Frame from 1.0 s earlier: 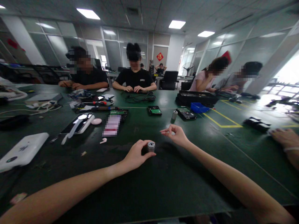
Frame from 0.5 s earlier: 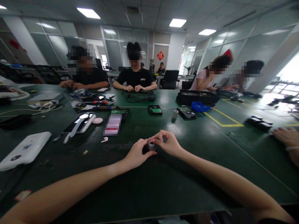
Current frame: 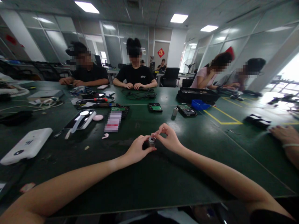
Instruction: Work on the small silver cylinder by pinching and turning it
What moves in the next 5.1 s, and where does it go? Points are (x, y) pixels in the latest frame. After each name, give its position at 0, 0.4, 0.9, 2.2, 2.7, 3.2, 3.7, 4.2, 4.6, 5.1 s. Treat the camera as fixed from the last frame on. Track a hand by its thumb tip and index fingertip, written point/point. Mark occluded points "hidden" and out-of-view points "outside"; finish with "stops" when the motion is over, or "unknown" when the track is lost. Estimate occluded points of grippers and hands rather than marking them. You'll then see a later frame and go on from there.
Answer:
right hand: (154, 133)/(160, 133) (166, 146)/(167, 136) (167, 142)/(169, 142) (152, 139)/(154, 137) (159, 128)/(159, 127) (164, 127)/(170, 126) (171, 134)/(169, 130) (153, 137)/(150, 135) (151, 139)/(148, 138) (152, 138)/(150, 137)

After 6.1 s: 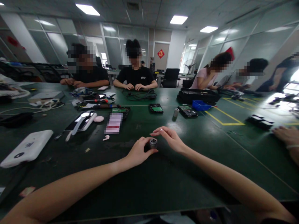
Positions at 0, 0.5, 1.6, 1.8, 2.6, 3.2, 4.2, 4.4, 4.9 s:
left hand: (157, 151)/(156, 142) (157, 151)/(155, 142) (157, 150)/(156, 140) (156, 151)/(155, 139) (148, 153)/(152, 132) (155, 142)/(155, 139) (141, 131)/(138, 127) (151, 135)/(148, 130) (155, 140)/(155, 136)
right hand: (160, 129)/(154, 133) (157, 135)/(153, 133) (164, 133)/(170, 134) (154, 141)/(159, 142) (152, 151)/(151, 138) (151, 151)/(150, 142) (151, 151)/(151, 141) (151, 150)/(150, 140) (151, 150)/(151, 142)

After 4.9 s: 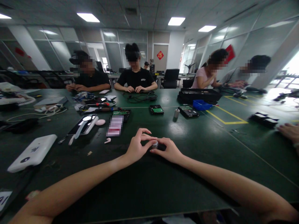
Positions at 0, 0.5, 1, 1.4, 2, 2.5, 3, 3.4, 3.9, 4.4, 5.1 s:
small silver cylinder: (155, 146) (155, 146) (155, 145) (155, 145) (154, 145) (155, 145) (155, 145) (155, 145) (155, 145) (155, 140) (155, 140)
left hand: (155, 141)/(155, 137) (154, 141)/(156, 140) (154, 142)/(153, 141) (156, 140)/(156, 139) (138, 133)/(136, 129) (156, 142)/(154, 137) (152, 139)/(155, 141) (156, 142)/(154, 138) (156, 141)/(152, 138) (154, 138)/(151, 136) (153, 137)/(151, 136)
right hand: (152, 151)/(152, 144) (152, 151)/(152, 144) (152, 151)/(151, 143) (152, 151)/(151, 143) (151, 152)/(150, 143) (151, 152)/(151, 143) (151, 152)/(151, 142) (152, 151)/(151, 143) (151, 151)/(152, 142) (151, 147)/(153, 139) (153, 145)/(152, 137)

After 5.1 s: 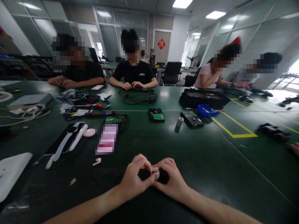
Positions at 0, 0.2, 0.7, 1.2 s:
small silver cylinder: (156, 175) (157, 174) (153, 154) (152, 154)
left hand: (155, 172)/(151, 172) (154, 171)/(151, 171) (133, 145)/(132, 145) (133, 145)/(132, 143)
right hand: (153, 181)/(153, 169) (153, 180)/(153, 170) (150, 160)/(152, 152) (150, 161)/(150, 149)

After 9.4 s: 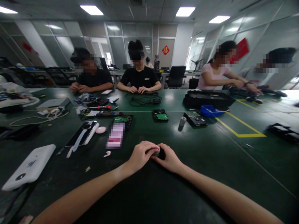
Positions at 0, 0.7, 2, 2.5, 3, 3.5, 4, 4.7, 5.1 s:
left hand: (157, 150)/(160, 149) (158, 157)/(157, 144) (154, 156)/(154, 145) stops
right hand: (154, 158)/(156, 151) (160, 156)/(159, 140) (167, 143)/(176, 148) (153, 146)/(160, 150) (153, 146)/(160, 147) (170, 143)/(178, 146) (159, 143)/(168, 147) (152, 148)/(160, 149) (150, 146)/(159, 149)

